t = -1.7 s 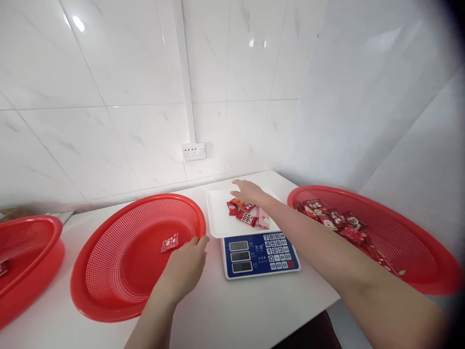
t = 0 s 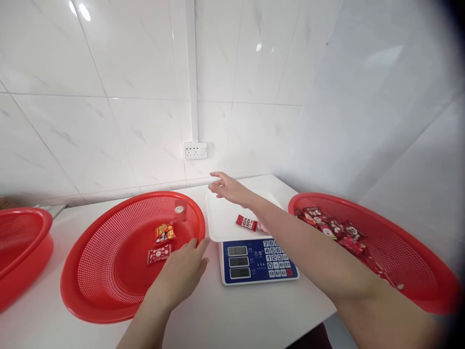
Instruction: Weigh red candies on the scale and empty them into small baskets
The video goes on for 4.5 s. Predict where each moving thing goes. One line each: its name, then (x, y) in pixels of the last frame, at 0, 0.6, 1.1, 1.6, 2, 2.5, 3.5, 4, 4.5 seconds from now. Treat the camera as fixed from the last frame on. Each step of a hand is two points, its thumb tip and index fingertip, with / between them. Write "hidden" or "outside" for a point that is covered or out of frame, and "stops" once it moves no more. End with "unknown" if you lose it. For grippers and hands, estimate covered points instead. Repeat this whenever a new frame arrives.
small red candy with oval logo: (179, 210) (136, 248) stops
red candy with black lettering on white: (246, 223) (218, 213) (146, 281) (146, 281) hidden hidden hidden hidden hidden
long pink snack packet: (262, 227) (262, 227) (260, 210) (179, 220) (149, 242) stops
handful of red candies: hidden hidden hidden hidden hidden hidden (319, 236) (339, 215) (274, 245)
left hand: (205, 256)/(210, 242) (205, 257)/(211, 242) (204, 259)/(211, 243) (190, 257)/(208, 242) (181, 231)/(186, 221) (256, 238)/(250, 227) (244, 239)/(239, 230) (247, 240)/(244, 232) (261, 232)/(262, 223)
right hand: (210, 187)/(210, 177) (217, 207)/(215, 192) (257, 220)/(257, 212) (216, 202)/(216, 180) (310, 214)/(308, 195) (322, 259)/(313, 228) (317, 250)/(304, 231) (337, 218)/(336, 205) (273, 236)/(267, 216)

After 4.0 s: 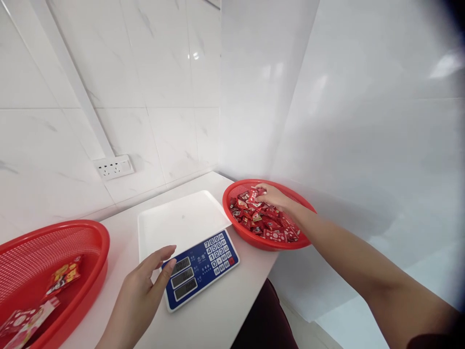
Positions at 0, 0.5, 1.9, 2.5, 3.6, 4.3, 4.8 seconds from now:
handful of red candies: (256, 197) (197, 254) (115, 256) (112, 256) (98, 255) (122, 252) (217, 286)
small red candy packet: hidden hidden hidden hidden (205, 213) (199, 215) (194, 217)
left hand: (172, 260)/(173, 250) (178, 248)/(187, 234) (105, 249)/(114, 241) (102, 249)/(113, 240) (84, 254)/(96, 241) (110, 248)/(124, 236) (218, 292)/(232, 278)
right hand: (254, 200)/(253, 189) (194, 245)/(188, 225) (182, 216)/(180, 209) (183, 208)/(185, 208) (208, 214)/(205, 202) (200, 228)/(196, 213) (231, 287)/(227, 287)

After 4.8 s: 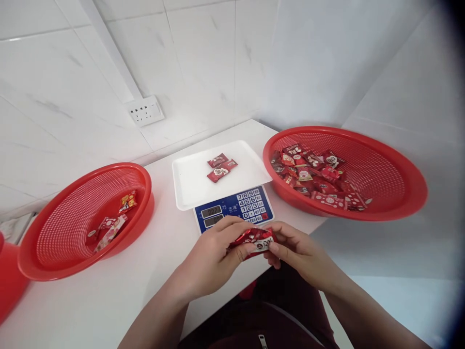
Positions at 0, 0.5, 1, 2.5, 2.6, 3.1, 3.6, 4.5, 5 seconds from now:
handful of red candies: (251, 238) (243, 328) (238, 316) hidden hidden hidden hidden hidden hidden
red candy with long white label: (260, 244) (264, 229) (223, 172) stops
red packet with round white logo: hidden hidden hidden (169, 247) (183, 249) (207, 257) (230, 278) (234, 274) (209, 182)
left hand: (253, 245)/(271, 236) outside/(267, 313) (246, 333)/(267, 297) (166, 213)/(166, 190) (170, 211)/(167, 192) (182, 238)/(192, 212) (232, 294)/(216, 297) (220, 280)/(214, 292) (127, 236)/(137, 251)
right hand: (267, 242)/(261, 240) (273, 226)/(266, 221) (243, 189)/(243, 170) (233, 205)/(227, 203) (223, 235)/(212, 225) (207, 266)/(196, 257) (240, 290)/(223, 276) (242, 282)/(232, 275) (212, 186)/(210, 186)

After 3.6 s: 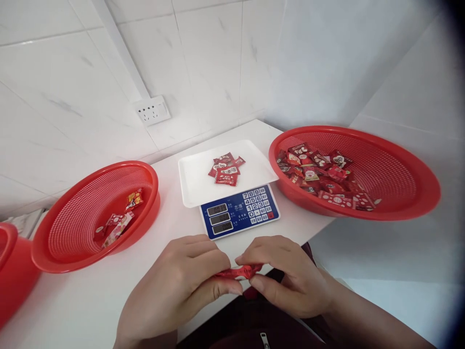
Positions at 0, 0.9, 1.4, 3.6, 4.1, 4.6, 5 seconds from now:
red packet with round white logo: (240, 272) (242, 268) (214, 180) (208, 184) stops
small orange-red candy: hidden hidden hidden hidden (295, 157) (265, 157) (221, 168)
left hand: (245, 285)/(228, 289) (233, 272)/(226, 284) (144, 227)/(152, 241) unknown
right hand: (252, 283)/(235, 268) (253, 275)/(243, 268) (219, 183)/(217, 183) (328, 197)/(314, 201) (295, 177)/(296, 177) (265, 162)/(262, 161) (230, 157)/(228, 151)

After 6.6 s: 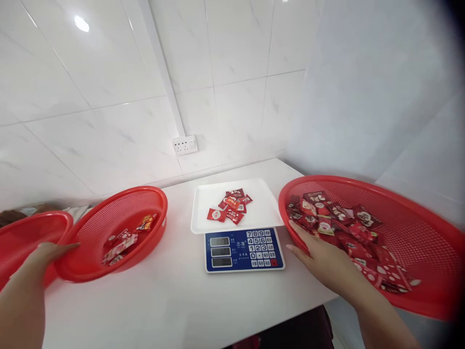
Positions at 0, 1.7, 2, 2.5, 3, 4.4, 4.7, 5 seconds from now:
red perforated basket: (29, 247) hidden (136, 228) stops
red packet with white lettering: (234, 215) (234, 215) (234, 215) (234, 215) (230, 212) (114, 244) stops
red packet with round white logo: (217, 214) (217, 214) (217, 214) (218, 217) (171, 223) (157, 239) stops
small orange-red candy: (232, 202) (232, 202) (232, 202) (232, 202) (232, 202) (150, 203) (123, 235) (123, 235)
right hand: (292, 241)/(290, 220) (291, 241)/(291, 221) (291, 240)/(290, 220) (292, 241)/(290, 221) (232, 218)/(231, 209) (189, 189)/(188, 171) (233, 222)/(225, 213) (226, 209)/(219, 206)

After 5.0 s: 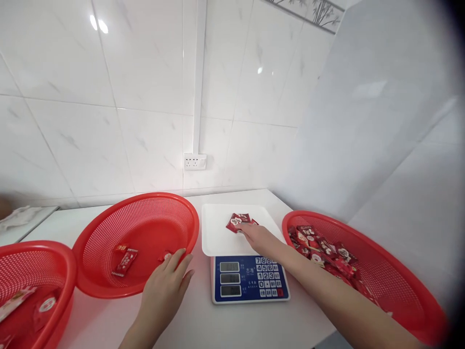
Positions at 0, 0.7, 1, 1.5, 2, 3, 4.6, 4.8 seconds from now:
dark red candy packet: (240, 217) (240, 217) (240, 217) (240, 217) (240, 217) (195, 201) (171, 237) (171, 237)
red candy with white picture: (235, 223) (235, 223) (235, 223) (228, 220) (157, 246) (134, 242) stops
small red candy packet: (253, 222) (250, 220) (225, 213) hidden hidden hidden hidden hidden
red candy with long white label: (242, 230) (130, 266) stops
left hand: (187, 269)/(190, 256) (188, 269)/(189, 256) (188, 268)/(189, 256) (188, 268)/(189, 256) (188, 268)/(189, 255) (189, 267)/(189, 255) (234, 252)/(232, 240) (233, 250)/(230, 240)
right hand: (241, 231)/(231, 228) (253, 226)/(249, 213) (228, 217)/(226, 203) (226, 228)/(223, 226) (212, 217)/(210, 204) (204, 204)/(201, 199) (328, 253)/(323, 246) (341, 250)/(331, 243)

